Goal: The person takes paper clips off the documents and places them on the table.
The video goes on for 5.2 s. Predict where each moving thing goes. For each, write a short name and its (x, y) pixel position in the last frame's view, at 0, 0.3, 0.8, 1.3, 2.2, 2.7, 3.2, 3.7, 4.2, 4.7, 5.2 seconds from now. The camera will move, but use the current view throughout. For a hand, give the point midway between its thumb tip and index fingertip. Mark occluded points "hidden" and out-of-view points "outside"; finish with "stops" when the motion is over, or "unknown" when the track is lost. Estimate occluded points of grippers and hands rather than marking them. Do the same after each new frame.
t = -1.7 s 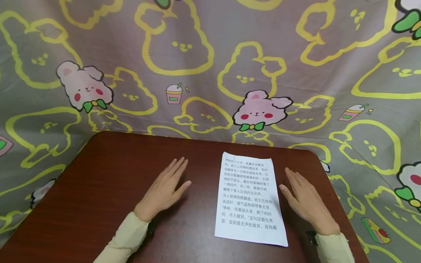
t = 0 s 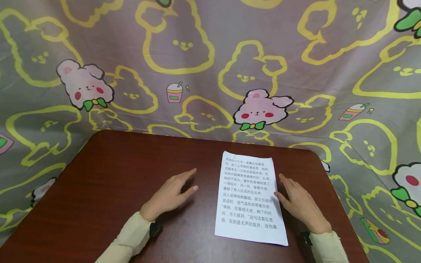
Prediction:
yellow paper clip: (234, 156) (234, 156) (234, 156) (234, 156) (234, 157) (235, 157) (235, 156) (233, 153) (230, 152) stops
left hand: (196, 179) (199, 180) (205, 182) (211, 186) (219, 197) (220, 196) (219, 195) (215, 182) stops
right hand: (278, 185) (278, 185) (278, 188) (277, 192) (276, 194) (276, 194) (277, 195) (277, 195) (276, 192) stops

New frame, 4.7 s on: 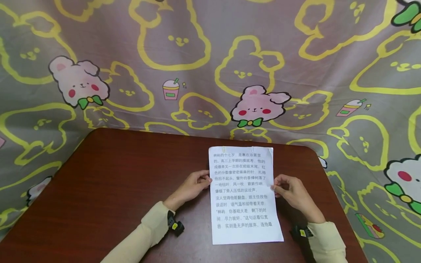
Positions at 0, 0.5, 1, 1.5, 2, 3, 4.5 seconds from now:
printed white paper document: (243, 192) (242, 192) (240, 189) (239, 185) (238, 184) (238, 188) (239, 191)
pale pink paper clip: hidden hidden (256, 145) (258, 142) (256, 141) (262, 144) (265, 146)
yellow paper clip: (224, 149) (224, 147) (225, 144) (226, 139) (224, 137) (226, 140) (228, 144)
left hand: (211, 176) (212, 177) (211, 174) (210, 170) (209, 168) (207, 168) (209, 171)
right hand: (272, 188) (272, 187) (272, 185) (270, 182) (270, 184) (270, 183) (266, 145)

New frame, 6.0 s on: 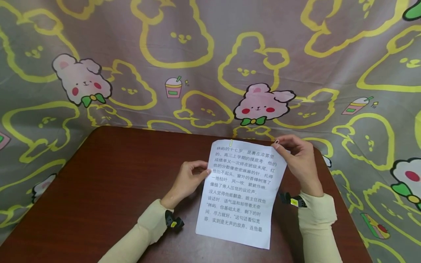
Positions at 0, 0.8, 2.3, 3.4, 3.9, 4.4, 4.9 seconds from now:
pale pink paper clip: (278, 142) (288, 141) (286, 170) (281, 186) stops
right hand: (275, 143) (285, 142) (285, 171) (283, 187) (283, 186) (280, 183) (284, 169)

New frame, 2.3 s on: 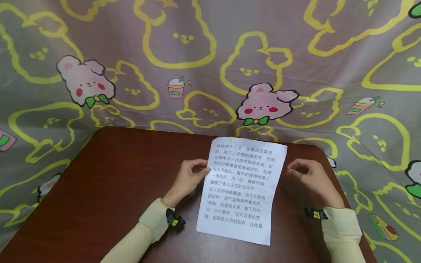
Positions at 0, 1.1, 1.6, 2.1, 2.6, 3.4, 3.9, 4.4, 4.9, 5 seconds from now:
pale pink paper clip: (289, 171) (284, 187) stops
right hand: (288, 171) (286, 187) (286, 186) (284, 183) (287, 170) (292, 157) (294, 150) (289, 146) (275, 141) (271, 141)

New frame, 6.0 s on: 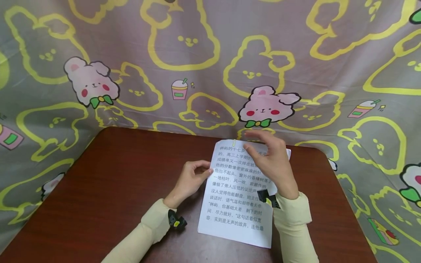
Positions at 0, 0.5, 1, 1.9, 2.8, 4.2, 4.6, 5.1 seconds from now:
printed white paper document: (243, 191) (243, 192) (244, 193) (244, 195) (243, 195) (231, 179) (228, 178) (225, 177)
yellow paper clip: (235, 143) (236, 145) (237, 146) (238, 147) (244, 143) (271, 148) (275, 157) (277, 162)
left hand: (214, 169) (214, 170) (215, 171) (216, 171) (215, 171) (203, 161) (199, 161) (198, 161)
right hand: (245, 139) (239, 141) (237, 144) (237, 148) (243, 145) (271, 148) (277, 156) (278, 165)

